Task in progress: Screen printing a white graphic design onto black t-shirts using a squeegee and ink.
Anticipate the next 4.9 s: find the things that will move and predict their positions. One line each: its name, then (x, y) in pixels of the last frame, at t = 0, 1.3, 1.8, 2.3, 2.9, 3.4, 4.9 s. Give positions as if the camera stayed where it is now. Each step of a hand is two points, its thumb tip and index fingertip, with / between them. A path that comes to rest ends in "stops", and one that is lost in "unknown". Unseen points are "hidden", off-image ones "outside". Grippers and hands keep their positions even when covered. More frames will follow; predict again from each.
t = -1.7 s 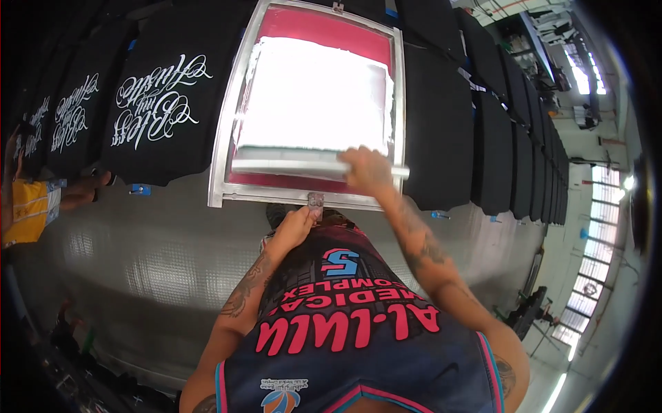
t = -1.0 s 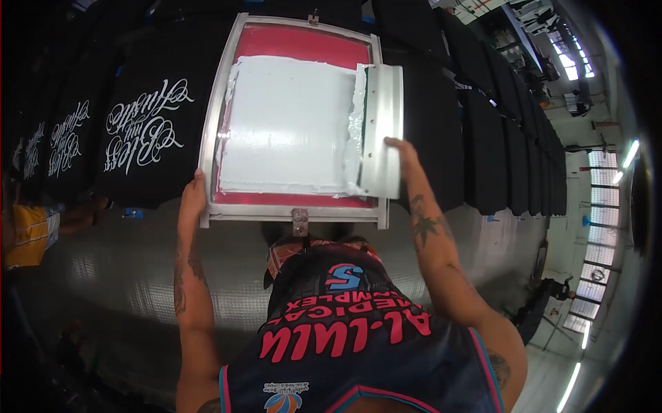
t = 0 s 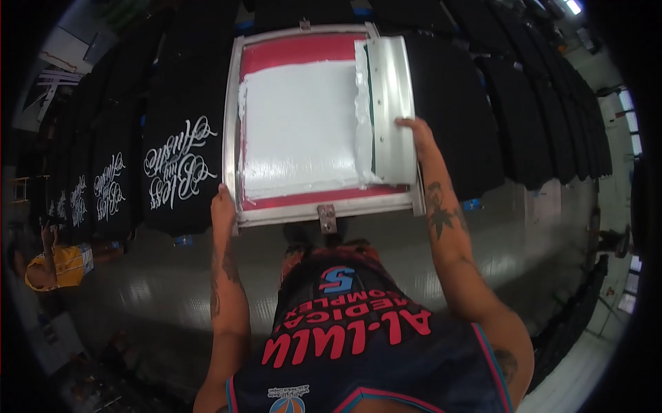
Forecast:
aluminium squeegee with green blade: (391, 110) (312, 71) (326, 174) (327, 204) (317, 97) (324, 202) (324, 192)
left hand: (224, 183)/(230, 196) (237, 154)/(225, 147) (267, 194)/(267, 176) (262, 218)/(263, 203) (251, 108)/(252, 104) (254, 209)/(258, 200) (256, 199)/(260, 192)
right hand: (399, 122)/(398, 120) (337, 75)/(330, 63) (394, 172)/(388, 150) (395, 199)/(387, 188) (371, 101)/(375, 94) (388, 196)/(386, 187) (388, 190)/(386, 181)

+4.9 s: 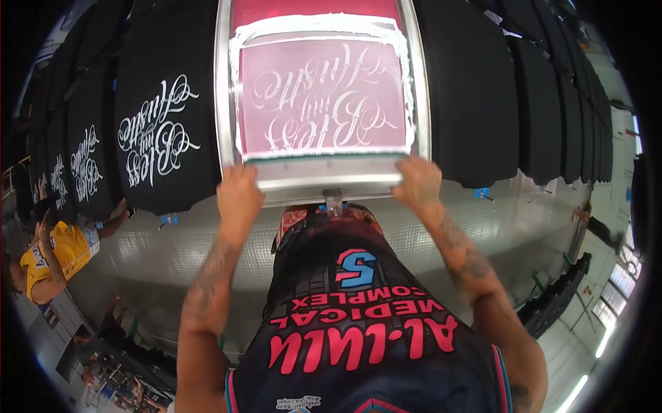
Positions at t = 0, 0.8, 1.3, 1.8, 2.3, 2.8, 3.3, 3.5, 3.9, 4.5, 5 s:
aluminium squeegee with green blade: (328, 173) outside (310, 2) (319, 32) (329, 183) (322, 24) (331, 133) (330, 185) (327, 181) (326, 94) (327, 191)
left hand: (248, 178)/(252, 170) (248, 17)/(243, 5) (329, 217)/(329, 231) (337, 205)/(340, 219) (345, 199)/(345, 213) (320, 202)/(314, 209) (247, 153)/(253, 135) (249, 197)/(255, 182) (252, 191)/(254, 178) (243, 110)/(235, 99) (253, 196)/(254, 190)
right hand: (400, 174)/(399, 164) (387, 10)/outside (339, 9)/outside (339, 34)/(331, 23) (362, 188)/(349, 174) (348, 27)/(336, 17) (403, 138)/(403, 121) (410, 180)/(408, 168) (402, 179)/(399, 170) (393, 101)/(402, 88) (400, 185)/(399, 176)

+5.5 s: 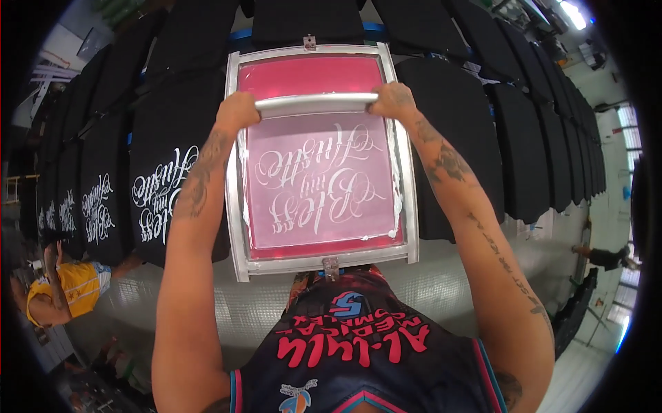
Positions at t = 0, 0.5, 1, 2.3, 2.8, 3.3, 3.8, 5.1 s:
aluminium printing screen with red mesh: (320, 155) (320, 155) (319, 159) (306, 178) (324, 166) (452, 166) (456, 164) (447, 156)
aluminium squeegee with green blade: (316, 103) (313, 90) (309, 85) (336, 205) (406, 164) (498, 167) (499, 156) (450, 139)
left hand: (253, 115)/(248, 108) (258, 112)/(254, 89) (333, 278)/(334, 287) (316, 273)/(309, 277) (226, 238)/(233, 240) (364, 222)/(357, 229) (373, 219)/(363, 229) (400, 173)/(398, 149)
right hand: (372, 108)/(377, 99) (355, 97)/(350, 85) (333, 88)/(326, 76) (364, 222)/(368, 206) (411, 171)/(403, 167) (506, 175)/(498, 164) (506, 162)/(497, 152) (465, 143)/(459, 134)

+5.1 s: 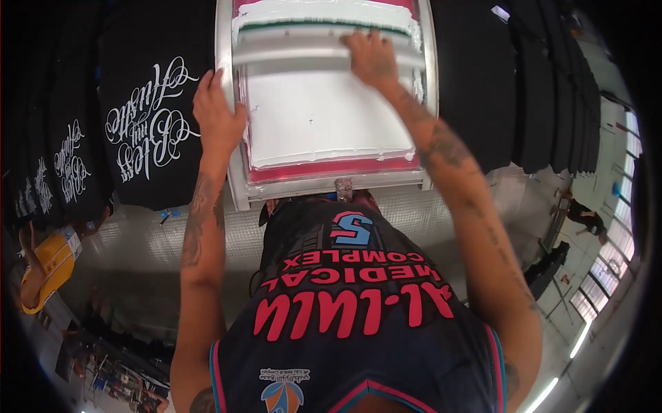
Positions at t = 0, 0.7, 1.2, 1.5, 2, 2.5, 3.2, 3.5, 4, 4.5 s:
aluminium squeegee with green blade: (329, 46) (339, 175) (330, 42) (332, 92) (339, 178) (330, 37) (336, 130) (331, 18) outside outside
left hand: (235, 101)/(223, 74) (259, 197)/(264, 180) (247, 54)/(243, 46) (247, 105)/(242, 92) (262, 189)/(264, 176) (246, 53)/(243, 45) (252, 145)/(254, 135) (246, 23)/(246, 18) (247, 2)/outside (338, 201)/(340, 214)
right hand: (356, 50)/(345, 39) (413, 176)/(407, 162) (400, 52)/(408, 47) (403, 99)/(411, 85) (408, 171)/(409, 160) (399, 53)/(403, 41) (408, 136)/(411, 130) (398, 30)/(405, 24) (398, 4)/outside outside

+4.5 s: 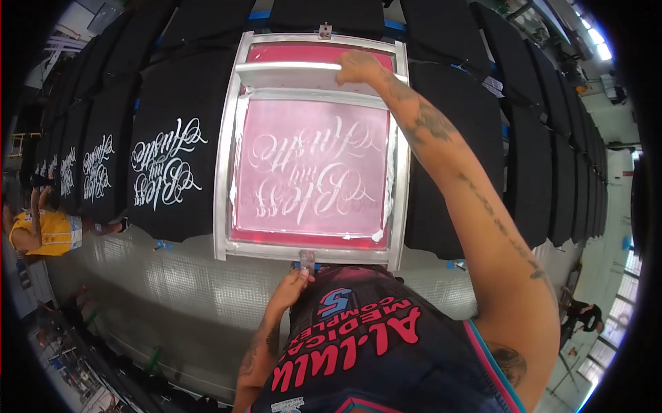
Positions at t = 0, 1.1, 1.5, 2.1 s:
aluminium squeegee with green blade: (319, 74) (318, 198) (322, 111) (306, 247)
left hand: (308, 273)/(311, 287) (317, 263)/(318, 276) (258, 226)/(256, 220) (236, 246)/(242, 233)
right hand: (341, 84)/(342, 70) (341, 212)/(338, 194) (341, 120)/(336, 110) (378, 254)/(378, 242)

